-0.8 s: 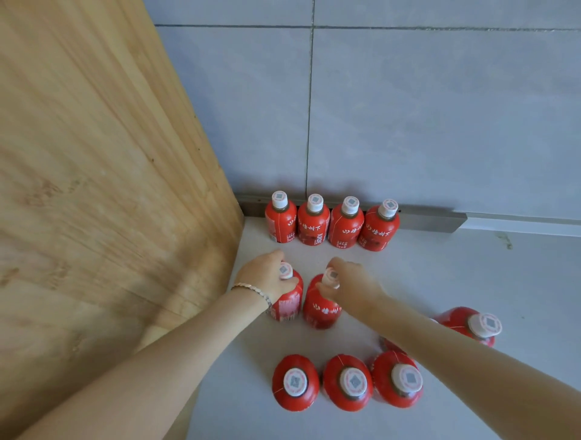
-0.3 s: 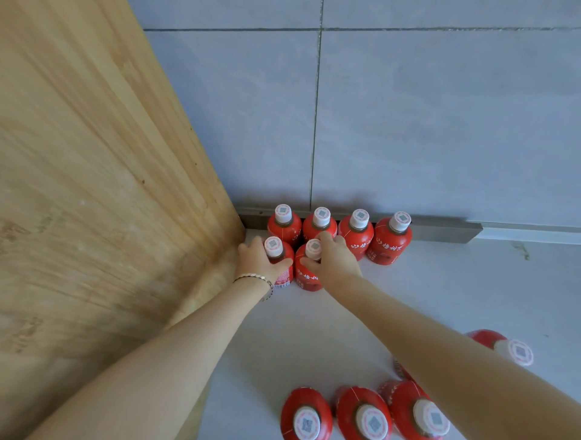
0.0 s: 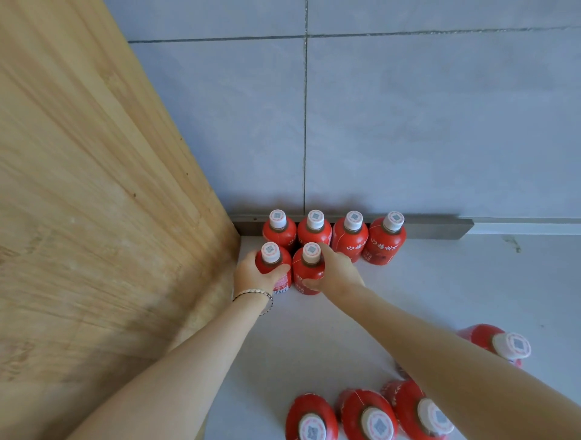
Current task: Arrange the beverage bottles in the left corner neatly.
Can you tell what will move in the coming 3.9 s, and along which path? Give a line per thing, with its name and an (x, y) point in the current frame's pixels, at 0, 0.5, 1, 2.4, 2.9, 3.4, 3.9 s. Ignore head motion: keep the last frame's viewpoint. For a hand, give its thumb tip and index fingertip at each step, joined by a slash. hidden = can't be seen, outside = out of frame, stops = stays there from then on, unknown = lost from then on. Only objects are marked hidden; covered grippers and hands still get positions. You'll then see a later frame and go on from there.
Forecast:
red bottle with white cap: (404, 370) (404, 370) (441, 365) (354, 271) stops
red bottle with white cap: (492, 345) (492, 345) (497, 367) (392, 270) stops
red bottle with white cap: (311, 420) (311, 420) (311, 420) (311, 420) (311, 420) (306, 411) (297, 304)
red bottle with white cap: (369, 416) (369, 416) (369, 416) (369, 416) (369, 416) (349, 360) (332, 304)
left hand: (292, 264)/(270, 253) (355, 305)/(340, 271) (449, 358)/(441, 332) (313, 275)/(266, 260) (329, 317)/(312, 303) (310, 387)/(296, 377) (307, 293)/(297, 288)
right hand: (302, 282)/(312, 248) (423, 293)/(412, 278) (487, 353)/(491, 332) (371, 276)/(400, 263) (358, 374)/(355, 334) (341, 349)/(352, 326) (334, 311)/(342, 280)

